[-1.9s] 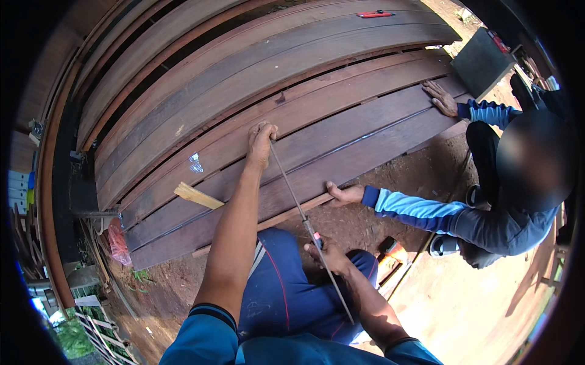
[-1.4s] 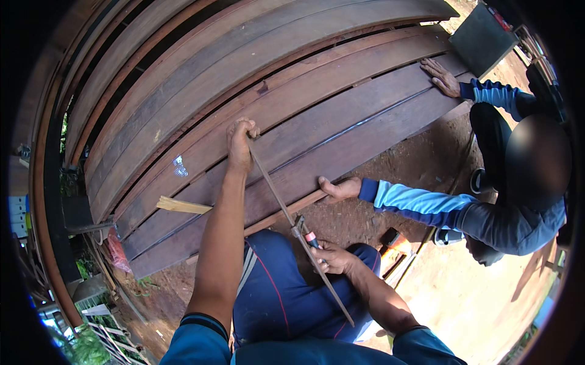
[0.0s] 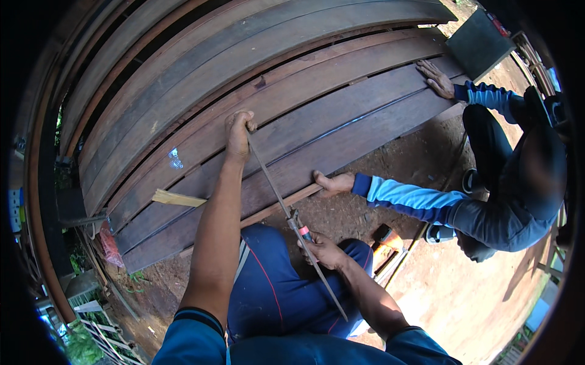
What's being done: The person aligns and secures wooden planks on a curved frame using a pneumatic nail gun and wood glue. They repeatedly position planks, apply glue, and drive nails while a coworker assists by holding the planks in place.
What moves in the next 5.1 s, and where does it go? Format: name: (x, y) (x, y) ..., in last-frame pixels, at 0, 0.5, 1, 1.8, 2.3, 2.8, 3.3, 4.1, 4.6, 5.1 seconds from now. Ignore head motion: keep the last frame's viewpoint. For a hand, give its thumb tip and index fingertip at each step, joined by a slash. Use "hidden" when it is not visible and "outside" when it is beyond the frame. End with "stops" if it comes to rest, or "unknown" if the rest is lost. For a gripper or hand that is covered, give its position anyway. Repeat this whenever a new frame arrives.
metal bar clamp with red handle: (293, 222) (293, 223) (294, 222) (295, 224) (296, 223) (305, 216) stops
left hand: (249, 112)/(249, 120) (249, 113)/(249, 122) (251, 112)/(250, 123) (250, 114)/(250, 125) (253, 113)/(251, 125) (264, 111)/(257, 127) (262, 110)/(255, 126) (262, 110)/(256, 126) (175, 205)/(150, 207) (185, 207)/(168, 209)
right hand: (298, 242)/(301, 244) (303, 242)/(302, 244) (302, 241)/(299, 242) (301, 243)/(302, 244) (308, 244)/(306, 244) (307, 242)/(312, 243) (307, 242)/(315, 245) (311, 238)/(319, 243) (306, 237)/(313, 240) (304, 236)/(308, 239)

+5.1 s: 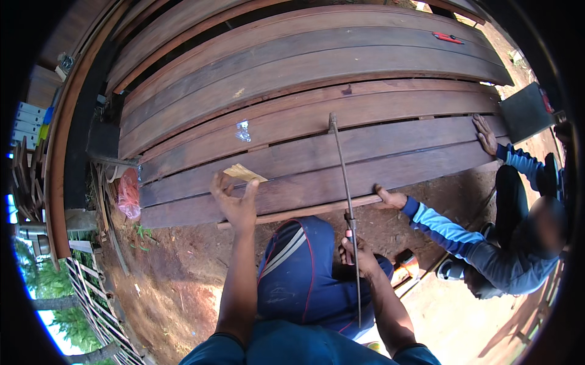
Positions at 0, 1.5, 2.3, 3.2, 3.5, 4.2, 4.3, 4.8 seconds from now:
left hand: (246, 180)/(226, 176) (340, 124)/(338, 123) (344, 125)/(339, 121) (244, 172)/(227, 166) (251, 169)/(214, 161) (337, 129)/(333, 124) (336, 130)/(333, 124) (340, 128)/(337, 125)
right hand: (342, 239)/(344, 243) (338, 240)/(342, 243) (345, 241)/(351, 244) (342, 241)/(348, 245) (339, 242)/(341, 244) (333, 240)/(331, 241) (336, 240)/(334, 242) (346, 240)/(345, 245)

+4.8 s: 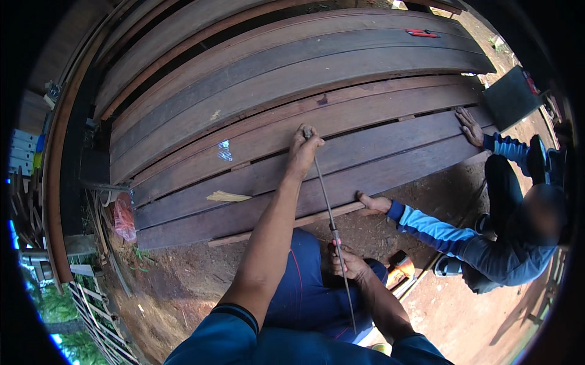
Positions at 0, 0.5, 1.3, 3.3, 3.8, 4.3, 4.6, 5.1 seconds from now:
orange pneumatic nail gun: (400, 267) (400, 267) (400, 267) (255, 172) stops
left hand: (319, 139)/(315, 136) (225, 196)/(187, 185) (256, 239)/(242, 223) (263, 231)/(261, 222) stops
right hand: (336, 248)/(335, 253) (330, 253)/(334, 255) (396, 280)/(401, 280) (254, 186)/(255, 167) (264, 186)/(263, 171) (263, 190)/(264, 174) (265, 189)/(265, 174) (263, 191)/(261, 179)

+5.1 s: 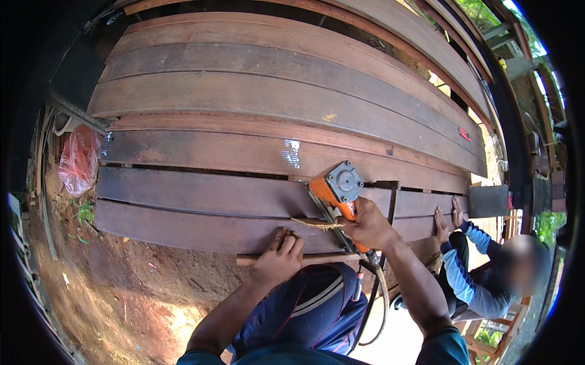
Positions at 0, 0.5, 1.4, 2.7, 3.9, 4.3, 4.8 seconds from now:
orange pneumatic nail gun: (340, 203) (336, 200) (346, 196) (346, 202) (327, 195) (343, 217) (342, 221)
right hand: (338, 221)/(335, 207) (338, 222)/(333, 205) (346, 218)/(345, 204) (348, 221)/(344, 209) (333, 215)/(328, 205) (354, 239)/(348, 217) (347, 243)/(346, 222)

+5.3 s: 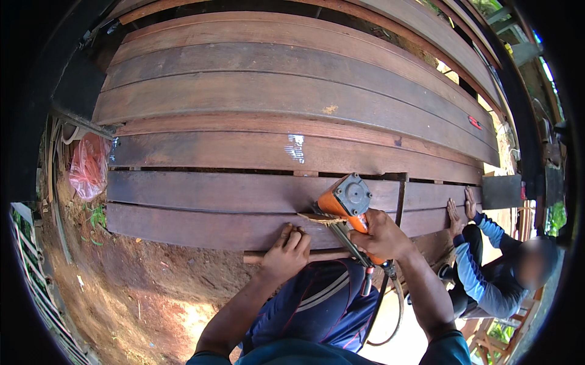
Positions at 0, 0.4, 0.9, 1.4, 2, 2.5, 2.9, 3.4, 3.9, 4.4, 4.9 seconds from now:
orange pneumatic nail gun: (348, 215) (347, 209) (334, 200) (341, 205) (444, 248) (455, 216) (450, 204) stops
left hand: (303, 249)/(302, 236) (303, 248)/(302, 236) (304, 248)/(301, 238) (305, 249)/(303, 238) (286, 252)/(286, 237) (288, 253)/(272, 238) (289, 252)/(270, 236) (292, 252)/(270, 236) (285, 251)/(270, 237) (283, 251)/(269, 234) (293, 253)/(270, 240)
right hand: (356, 238)/(354, 225) (352, 227)/(348, 215) (349, 220)/(342, 206) (352, 224)/(349, 209) (437, 273)/(441, 255) (455, 215)/(458, 207) (449, 204)/(453, 195) stops

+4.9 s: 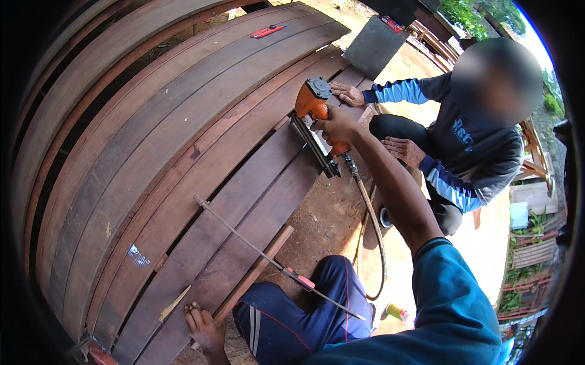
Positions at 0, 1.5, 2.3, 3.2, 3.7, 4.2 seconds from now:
orange pneumatic nail gun: (318, 122) (332, 141) (329, 142) (330, 141) (337, 144) (326, 147)
right hand: (313, 128)/(314, 117) (332, 143)/(328, 131) (330, 146)/(326, 134) (329, 144)/(325, 135) (336, 146)/(334, 137) (325, 149)/(322, 140)

